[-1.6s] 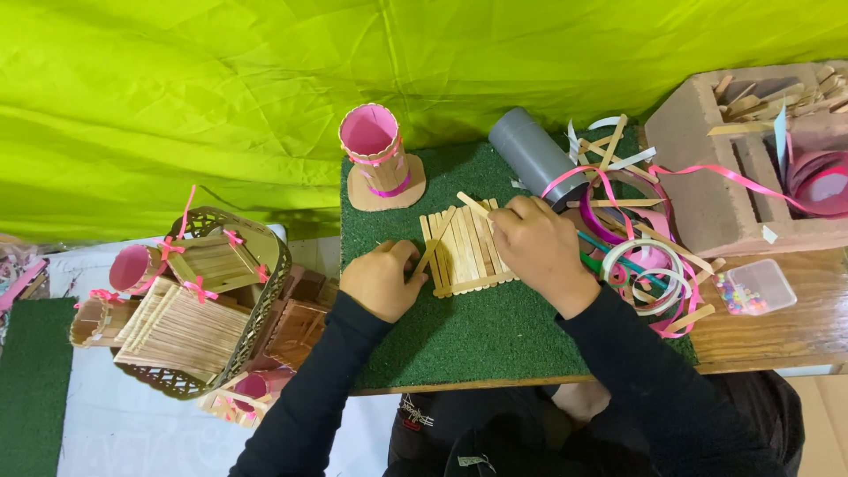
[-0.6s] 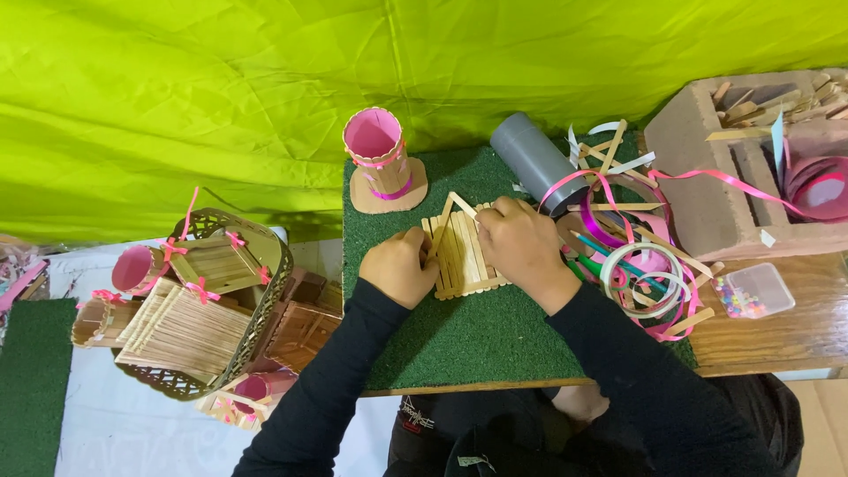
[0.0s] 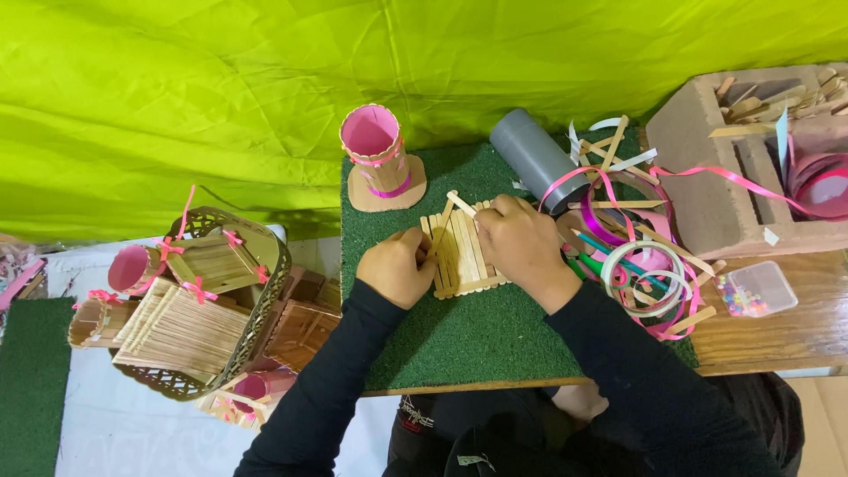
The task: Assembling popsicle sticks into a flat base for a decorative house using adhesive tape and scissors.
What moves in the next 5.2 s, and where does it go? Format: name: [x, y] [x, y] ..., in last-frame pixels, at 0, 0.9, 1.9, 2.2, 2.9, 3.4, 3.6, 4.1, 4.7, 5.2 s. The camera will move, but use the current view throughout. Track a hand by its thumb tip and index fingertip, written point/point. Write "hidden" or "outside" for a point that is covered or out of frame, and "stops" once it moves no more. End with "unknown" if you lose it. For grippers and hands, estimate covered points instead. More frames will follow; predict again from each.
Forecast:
right hand: [486, 221]/[489, 227] [507, 240]/[501, 232] [506, 238]/[506, 235] [509, 235]/[509, 236] [510, 234]/[514, 241] [511, 233]/[511, 237] [511, 235]/[511, 239] [514, 234]/[508, 234] stops

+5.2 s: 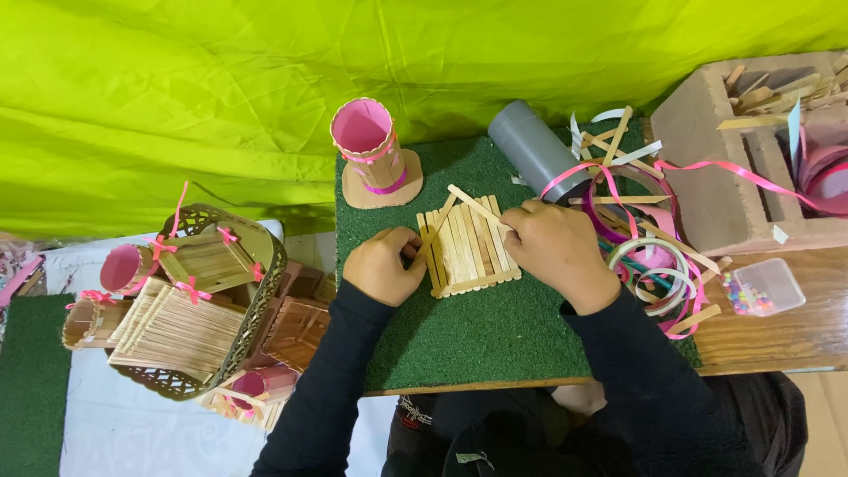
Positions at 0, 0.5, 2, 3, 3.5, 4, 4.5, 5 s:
left hand: [418, 261]/[415, 247] [417, 257]/[415, 247] [416, 255]/[412, 244] [400, 224]/[399, 238] [384, 231]/[392, 231] [409, 227]/[420, 231] [392, 211]/[405, 214] [398, 205]/[411, 210]
right hand: [515, 234]/[513, 227] [514, 234]/[512, 229] [512, 231]/[512, 228] [519, 205]/[511, 203] [534, 219]/[527, 208] [513, 236]/[511, 225] [517, 227]/[512, 214] [515, 231]/[511, 214]

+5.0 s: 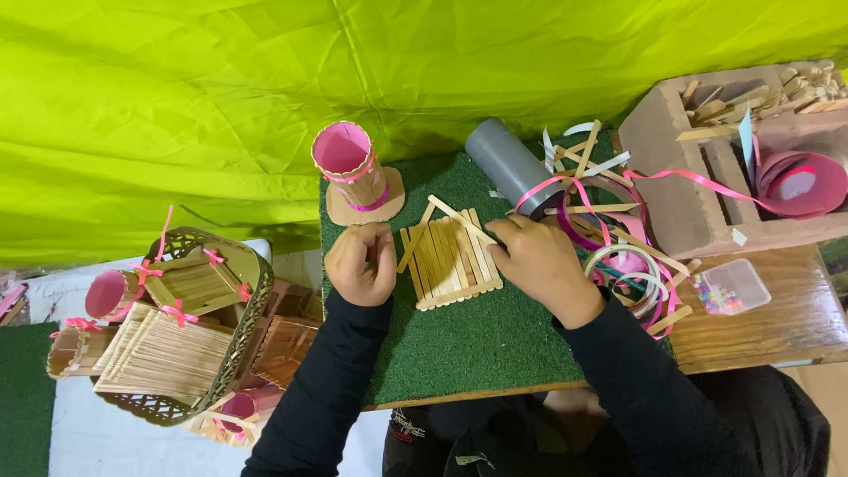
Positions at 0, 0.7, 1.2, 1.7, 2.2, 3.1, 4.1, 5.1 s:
wooden popsicle stick: [461, 220] [462, 221] [462, 221] [463, 219] [461, 221] [451, 203] [442, 231] [500, 311]
white adhesive tape roll: [621, 281] [621, 281] [621, 281] [621, 281] [621, 281] [621, 281] [612, 276] [556, 315]
white strip of tape backing: hidden hidden hidden hidden hidden hidden [605, 331] [551, 337]
left hand: [379, 225]/[392, 230] [382, 224]/[392, 226] [384, 224]/[392, 233] [386, 223]/[394, 232] [386, 224]/[396, 228] [407, 229]/[405, 221] [432, 222]/[454, 218] [531, 330]/[543, 292]
right hand: [495, 244]/[491, 227] [495, 248]/[492, 233] [496, 247]/[494, 234] [497, 248]/[494, 235] [498, 248]/[496, 236] [497, 233]/[486, 224] [602, 295]/[606, 281] [588, 332]/[575, 299]

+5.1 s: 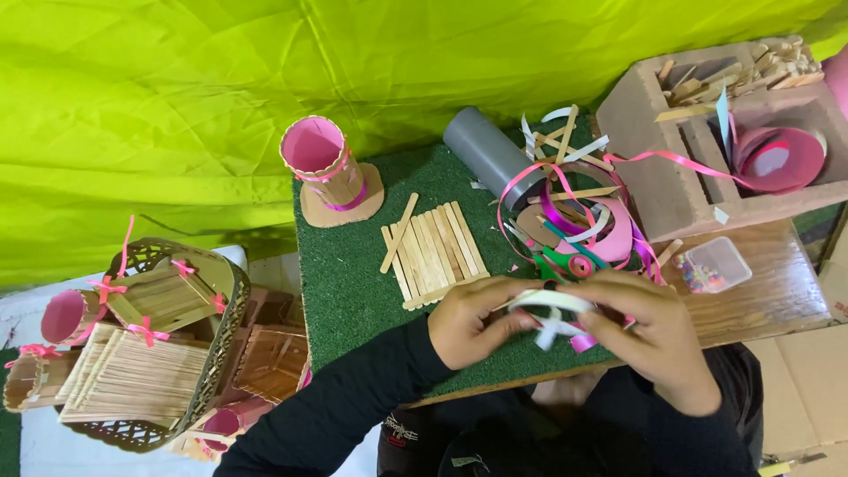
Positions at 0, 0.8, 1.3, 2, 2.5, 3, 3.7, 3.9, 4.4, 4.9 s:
wooden popsicle stick: [496, 307] [474, 292] [456, 285] [450, 271] [455, 262] [459, 270] [464, 281] [460, 287] [461, 293] [463, 299]
white adhesive tape roll: [551, 307] [549, 289] [536, 281] [527, 261] [530, 271] [601, 384] [544, 327] [534, 325] [537, 322] [550, 339]
white strip of tape backing: [549, 330] [558, 308] [588, 316] [596, 313] [604, 325] stops
left hand: [528, 325]/[538, 285] [505, 301]/[514, 279] [489, 290]/[499, 277] [485, 274]/[488, 262] [486, 269]/[505, 262] [526, 325]/[533, 292] [516, 298]/[514, 290] [507, 303]/[506, 293] [508, 302]/[507, 293] [513, 313]/[516, 281]
right hand: [585, 323]/[570, 290] [548, 330]/[548, 302] [568, 315]/[563, 314] [601, 284]/[597, 272] [565, 325]/[597, 294] [614, 370]/[591, 329] [538, 329]/[525, 280] [511, 370]/[526, 282] [516, 326]/[534, 299] [543, 319]/[547, 320]

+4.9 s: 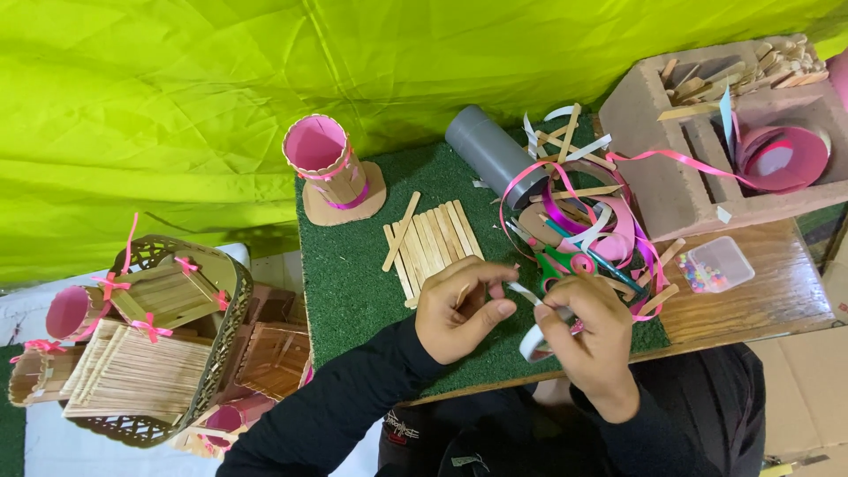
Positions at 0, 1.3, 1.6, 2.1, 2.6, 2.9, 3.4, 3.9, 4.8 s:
wooden popsicle stick: [462, 294] hidden hidden hidden hidden hidden hidden [487, 262] [476, 264]
white adhesive tape roll: [550, 334] [511, 338] [508, 336] [506, 337] [507, 341] [507, 336] [509, 319] [511, 334] [551, 328]
left hand: [512, 307]/[515, 276] [492, 278]/[502, 264] [493, 280]/[501, 264] [498, 291]/[501, 267] [505, 299]/[502, 271] [506, 301]/[506, 270] [485, 290]/[497, 269] [445, 273]/[464, 255] [425, 258]/[447, 255]
right hand: [543, 314]/[546, 316] [512, 284]/[520, 299] [509, 281]/[515, 299] [502, 285]/[503, 292] [501, 285]/[500, 292] [495, 289]/[501, 296] [495, 293]/[504, 299] [526, 302]/[514, 286] [559, 280]/[531, 267]

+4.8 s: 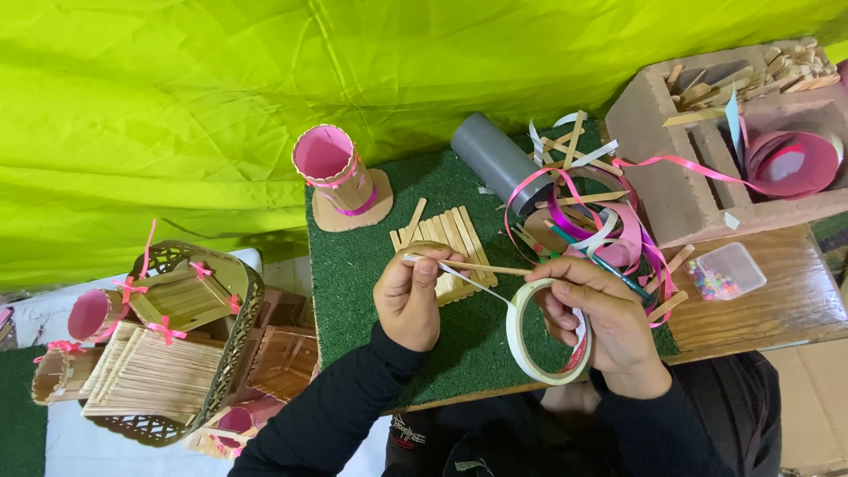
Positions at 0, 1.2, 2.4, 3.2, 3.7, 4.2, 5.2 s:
wooden popsicle stick: [474, 266] [441, 255] [446, 266] [442, 264] [429, 251] [430, 245] [470, 344]
white adhesive tape roll: [549, 331] [547, 285] [531, 306] [534, 306] [529, 305] [528, 306] [560, 274]
left hand: [423, 260]/[445, 257] [392, 243]/[414, 238] [393, 246]/[400, 231] [448, 267]/[397, 222] [452, 262]/[438, 262] [472, 281]/[439, 249] [500, 321]/[509, 309]
right hand: [557, 283]/[530, 270] [545, 246]/[513, 232] [531, 266]/[500, 255] [535, 267]/[508, 258] [531, 266]/[505, 258] [532, 265]/[506, 255] [571, 262]/[544, 248]

